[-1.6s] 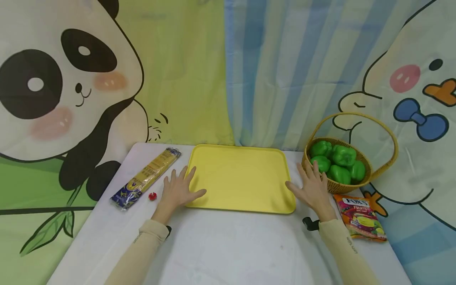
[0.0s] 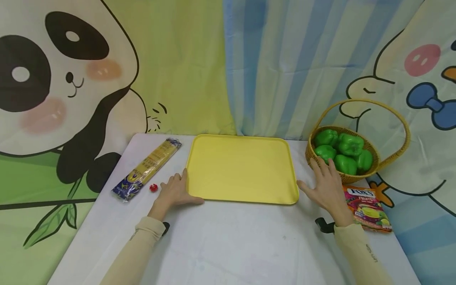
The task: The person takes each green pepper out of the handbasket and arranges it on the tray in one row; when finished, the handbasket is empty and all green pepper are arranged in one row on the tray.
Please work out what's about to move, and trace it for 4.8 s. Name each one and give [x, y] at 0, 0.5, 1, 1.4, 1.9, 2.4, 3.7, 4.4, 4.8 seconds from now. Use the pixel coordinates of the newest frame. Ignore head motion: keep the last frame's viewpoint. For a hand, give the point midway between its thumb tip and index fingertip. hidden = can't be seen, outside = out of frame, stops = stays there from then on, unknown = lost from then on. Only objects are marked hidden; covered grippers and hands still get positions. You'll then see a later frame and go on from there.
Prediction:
green bell pepper: [350, 144] [350, 144] [350, 144] [350, 144] [346, 144] [347, 144] [326, 145] [289, 153] [273, 162]
right hand: [304, 171] [334, 154] [345, 148] [345, 143] [344, 142] [347, 141] [322, 144] [285, 153] [267, 162]

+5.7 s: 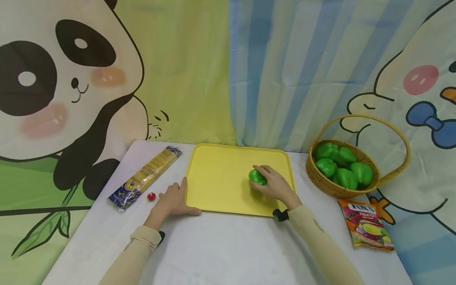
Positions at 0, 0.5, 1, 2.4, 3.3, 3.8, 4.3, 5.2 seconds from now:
green bell pepper: [258, 178] [250, 174] [244, 171] [204, 164] [193, 162] stops
right hand: [250, 176] [246, 171] [239, 169] [200, 165] [189, 159] [192, 160] [213, 158] [275, 164]

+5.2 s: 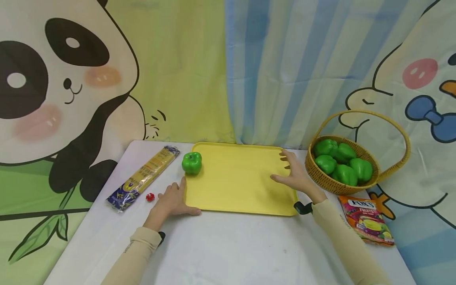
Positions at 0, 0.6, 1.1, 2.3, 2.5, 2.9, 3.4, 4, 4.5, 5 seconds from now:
right hand: [274, 162] [303, 163] [320, 158] [327, 152] [326, 152] [325, 152] [323, 154] [319, 160] [320, 160] [331, 150]

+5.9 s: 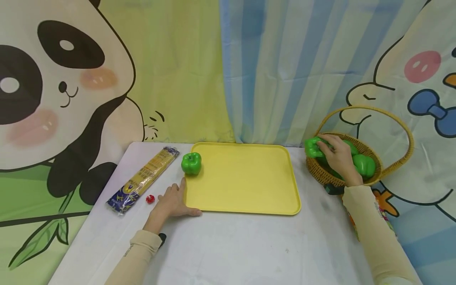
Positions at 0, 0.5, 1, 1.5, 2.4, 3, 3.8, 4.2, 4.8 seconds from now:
green bell pepper: [315, 147] [289, 150] [271, 158] [263, 163] [260, 162] [239, 163] [213, 164] [211, 163] [211, 162]
right hand: [318, 140] [292, 142] [273, 150] [263, 153] [256, 157] [234, 159] [210, 163] stops

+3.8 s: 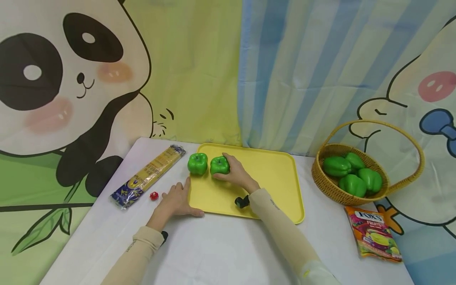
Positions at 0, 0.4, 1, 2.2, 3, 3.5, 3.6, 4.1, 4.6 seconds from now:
right hand: [216, 164] [214, 163] [214, 161] [215, 162] [226, 165] [252, 162] [257, 161] [286, 159] [315, 154]

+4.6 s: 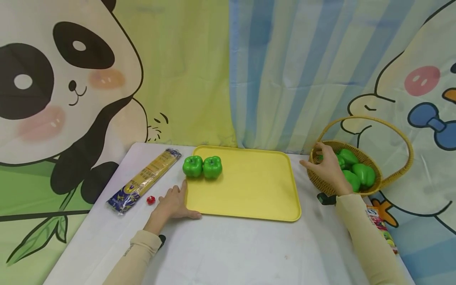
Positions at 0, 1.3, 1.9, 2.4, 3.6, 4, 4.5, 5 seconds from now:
green bell pepper: [334, 162] [329, 162] [327, 160] [326, 160] [327, 159] [328, 156] [324, 153] [305, 158]
right hand: [308, 152] [327, 147] [328, 155] [327, 156] [329, 156] [331, 154] [327, 153] [309, 159]

